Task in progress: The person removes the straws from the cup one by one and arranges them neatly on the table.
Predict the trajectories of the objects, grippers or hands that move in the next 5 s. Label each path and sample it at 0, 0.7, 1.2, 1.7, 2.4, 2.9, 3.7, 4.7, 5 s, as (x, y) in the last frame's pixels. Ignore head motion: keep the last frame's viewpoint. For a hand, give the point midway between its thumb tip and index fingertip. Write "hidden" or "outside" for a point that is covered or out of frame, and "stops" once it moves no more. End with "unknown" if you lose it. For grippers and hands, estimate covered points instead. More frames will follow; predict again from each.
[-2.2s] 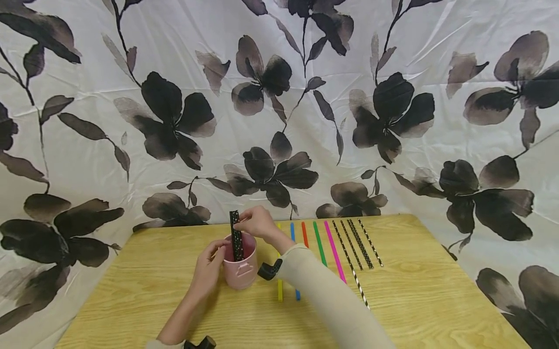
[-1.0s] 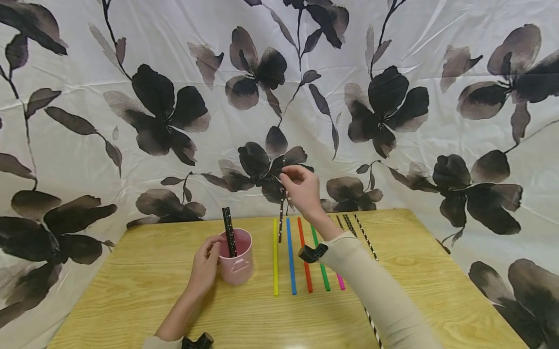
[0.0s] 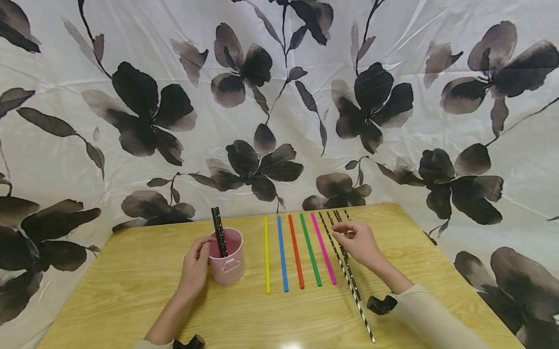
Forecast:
black straw with gold pattern: (345, 260) (363, 286) (371, 301) stops
right hand: (323, 230) (339, 258) (344, 270) (345, 273) (343, 272) (343, 271) (343, 271) (302, 239) (266, 228)

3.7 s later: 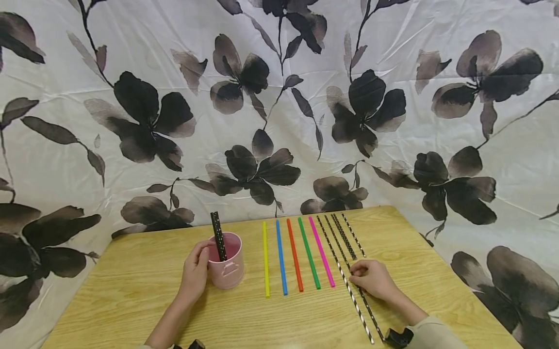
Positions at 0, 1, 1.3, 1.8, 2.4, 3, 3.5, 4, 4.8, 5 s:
black straw with pale spots: hidden hidden hidden (221, 237) (221, 237) (221, 237) (225, 212) (275, 203) (328, 239) (339, 253)
right hand: (341, 273) (300, 242) (265, 231) (225, 223) (215, 223) (211, 226) (223, 185) (256, 176) (307, 213) (316, 223)

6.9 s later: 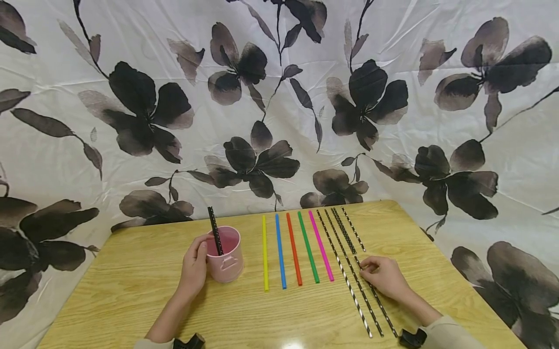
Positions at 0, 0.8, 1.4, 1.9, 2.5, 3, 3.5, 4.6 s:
right hand: (350, 268) (350, 268) (349, 267) (349, 266) (349, 266) (336, 235) (272, 207) (207, 218)

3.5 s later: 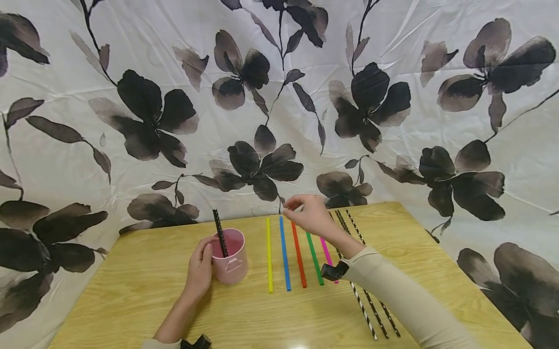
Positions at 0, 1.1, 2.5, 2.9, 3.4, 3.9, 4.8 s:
black straw with dense speckles: (222, 234) (221, 232) (255, 197) (298, 200) (337, 226) (364, 252) (382, 290)
right hand: (275, 209) (212, 220) (242, 164) (283, 169) (320, 196) (344, 226) (359, 262)

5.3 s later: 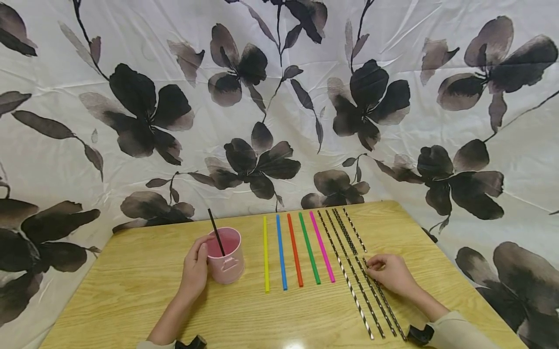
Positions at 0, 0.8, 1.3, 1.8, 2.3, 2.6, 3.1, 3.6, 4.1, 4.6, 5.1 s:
plain black straw: (217, 232) (217, 232) (217, 232) (217, 232) (217, 232) (217, 232) (217, 232) (217, 232) (216, 234) (217, 230) (228, 205)
right hand: (357, 268) (355, 265) (355, 264) (355, 263) (340, 234) (298, 214) (234, 215) (207, 222) (203, 226) (202, 218) (212, 178)

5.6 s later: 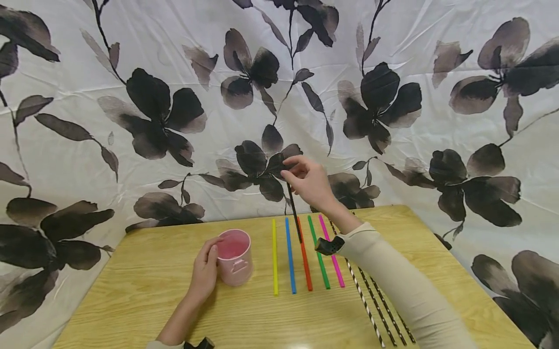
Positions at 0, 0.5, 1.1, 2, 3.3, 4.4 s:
plain black straw: (293, 204) (338, 207) (378, 232) (406, 278) (403, 295) (401, 295)
right hand: (275, 169) (317, 177) (353, 202) (377, 249) (375, 266) (373, 267)

